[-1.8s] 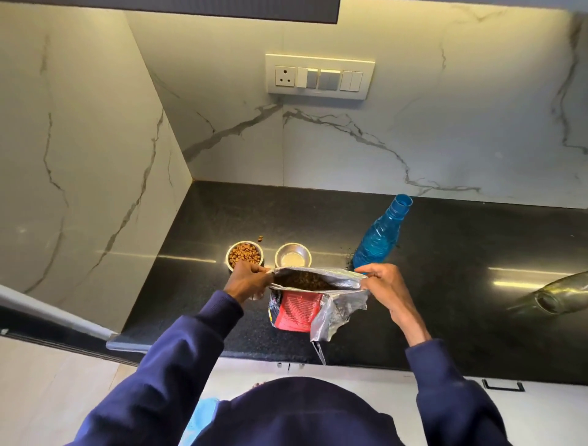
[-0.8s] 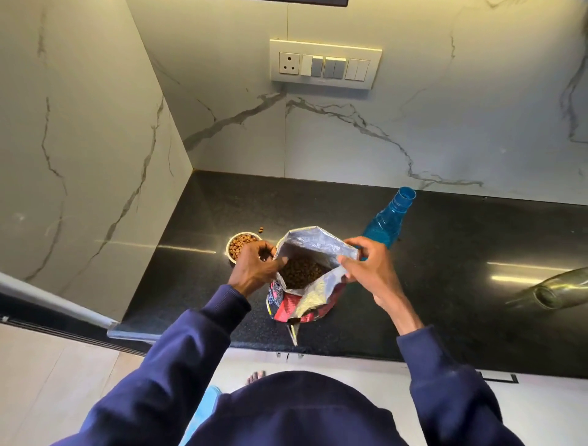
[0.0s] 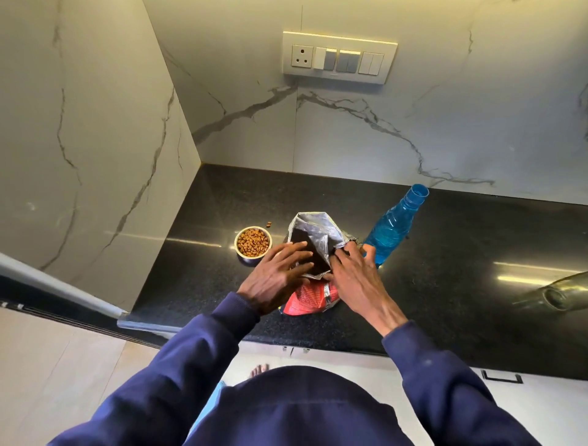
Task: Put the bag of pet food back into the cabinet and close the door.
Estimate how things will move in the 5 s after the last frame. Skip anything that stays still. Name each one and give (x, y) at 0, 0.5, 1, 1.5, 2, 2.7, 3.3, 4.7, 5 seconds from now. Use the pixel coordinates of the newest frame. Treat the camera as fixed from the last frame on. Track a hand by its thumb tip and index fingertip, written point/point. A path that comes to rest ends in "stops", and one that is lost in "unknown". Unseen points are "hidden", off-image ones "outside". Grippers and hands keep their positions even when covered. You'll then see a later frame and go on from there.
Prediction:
red pet food bag: (312, 269) (309, 275) (314, 277) (312, 281) stops
left hand: (305, 279)/(311, 266) (305, 263)/(296, 264) (300, 245)/(296, 234) (294, 254)/(289, 257) (308, 266)/(308, 259) (291, 262)/(285, 251) (279, 262)/(285, 254) (296, 275)/(295, 269) (300, 269)/(296, 269)
right hand: (332, 277)/(337, 265) (330, 267)/(327, 275) (324, 260)/(328, 244) (349, 255)/(333, 248) (332, 266)/(322, 247) (322, 258)/(324, 251) (341, 268)/(338, 250) (333, 281)/(339, 250) (332, 278)/(337, 264)

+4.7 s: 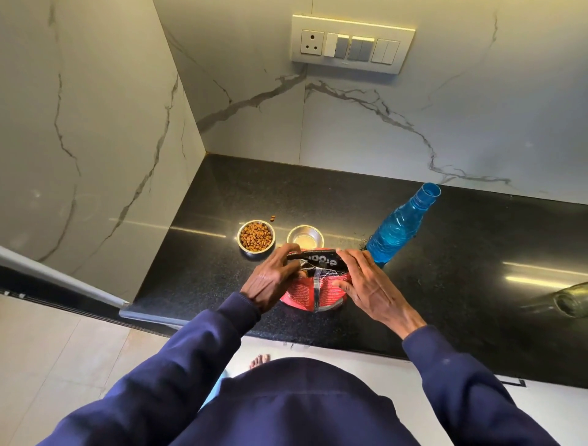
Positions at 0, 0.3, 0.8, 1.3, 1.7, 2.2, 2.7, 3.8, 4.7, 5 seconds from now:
red pet food bag: (315, 280) (315, 281) (312, 281) (312, 280) (311, 280) (311, 290) (312, 295) (303, 250) outside outside
left hand: (299, 273)/(298, 267) (302, 267)/(298, 266) (296, 258)/(294, 261) (297, 258)/(297, 249) (293, 253)/(297, 253) (294, 256)/(295, 261) (297, 278)/(295, 276) (247, 208)/(264, 226) outside outside
right hand: (336, 281)/(343, 249) (336, 278)/(341, 263) (335, 261)/(328, 255) (331, 285)/(331, 252) (319, 313)/(330, 256) (322, 323)/(331, 264) (324, 333)/(335, 269) (318, 280)/(345, 210) unknown

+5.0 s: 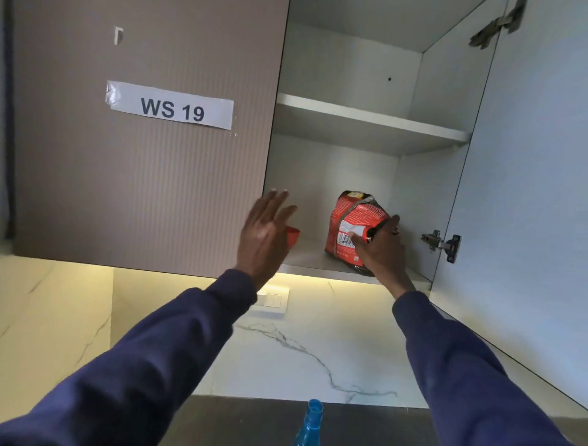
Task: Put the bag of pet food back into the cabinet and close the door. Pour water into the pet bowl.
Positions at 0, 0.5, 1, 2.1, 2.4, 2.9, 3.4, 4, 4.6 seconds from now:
red pet food bag: (356, 230) (341, 221) (352, 225) (352, 225) hidden hidden hidden hidden hidden
cabinet door with instruction sheet: (524, 193) (524, 193) (524, 193) (522, 211) (374, 197) (323, 204) (279, 273) stops
blue plastic water bottle: (311, 428) (311, 428) (311, 428) (311, 428) (311, 428) (311, 428) (311, 428) (296, 445) outside
left hand: (283, 224)/(292, 206) (242, 241)/(236, 207) (243, 249)/(238, 213) (231, 288)/(224, 241) (208, 275)/(199, 235) (219, 269)/(211, 228) (204, 337)/(206, 311) outside outside
right hand: (350, 233)/(394, 215) (338, 226)/(381, 210) (453, 276)/(505, 232) (454, 416)/(582, 325) (252, 306)/(282, 248) (236, 277)/(264, 227) (267, 334)/(286, 302) (294, 419)/(301, 416) (291, 413)/(291, 423)

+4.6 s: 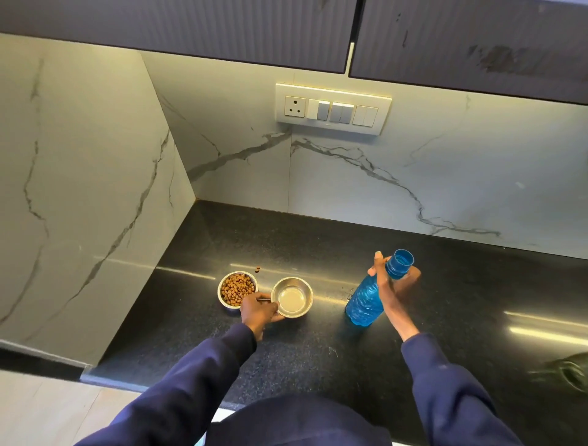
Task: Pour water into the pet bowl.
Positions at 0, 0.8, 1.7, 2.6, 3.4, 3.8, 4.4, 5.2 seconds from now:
blue plastic water bottle: (376, 292) (383, 291) (390, 279) (396, 276) (399, 269) (402, 267) (364, 278) (359, 277)
steel water bowl: (291, 297) (290, 283) (291, 281) (296, 278) (297, 281) (297, 283) (298, 283) (290, 296)
left hand: (279, 311)/(275, 302) (272, 292)/(270, 287) (273, 291)/(272, 284) (278, 288)/(278, 281) (280, 290)/(279, 284) (280, 291)/(279, 285) (281, 290)/(281, 286) (277, 307)/(275, 304)
right hand: (378, 254)/(378, 265) (317, 291)/(326, 276) (321, 286)/(328, 267) (329, 281)/(333, 261) (332, 275)/(337, 255) (334, 275)/(339, 253) (328, 257)/(340, 255) (349, 251)/(359, 257)

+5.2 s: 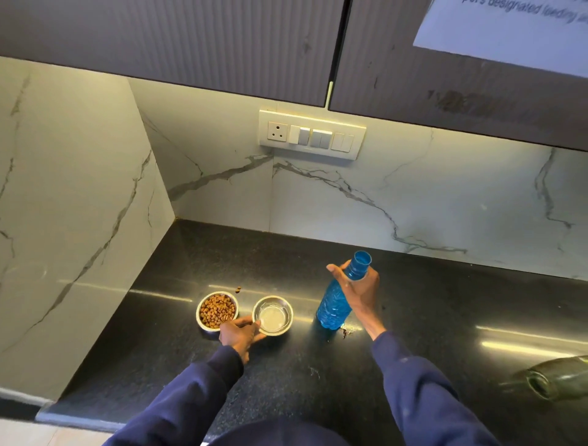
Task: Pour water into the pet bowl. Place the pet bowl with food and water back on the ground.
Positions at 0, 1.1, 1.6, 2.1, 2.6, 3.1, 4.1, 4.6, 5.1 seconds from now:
steel bowl of kibble: (217, 311) (217, 311) (215, 310) (202, 321) (111, 405) outside outside outside outside
steel water bowl: (273, 315) (272, 316) (269, 314) (264, 313) (205, 331) outside outside outside outside
left hand: (260, 327)/(257, 324) (216, 339)/(216, 337) (203, 321)/(201, 319) (190, 337)/(188, 333) (100, 438)/(98, 434) outside outside outside outside
right hand: (331, 269)/(341, 274) (317, 330)/(325, 328) (286, 320)/(290, 320) (280, 319)/(280, 319) (224, 325)/(224, 332) (92, 435)/(94, 442) outside outside outside

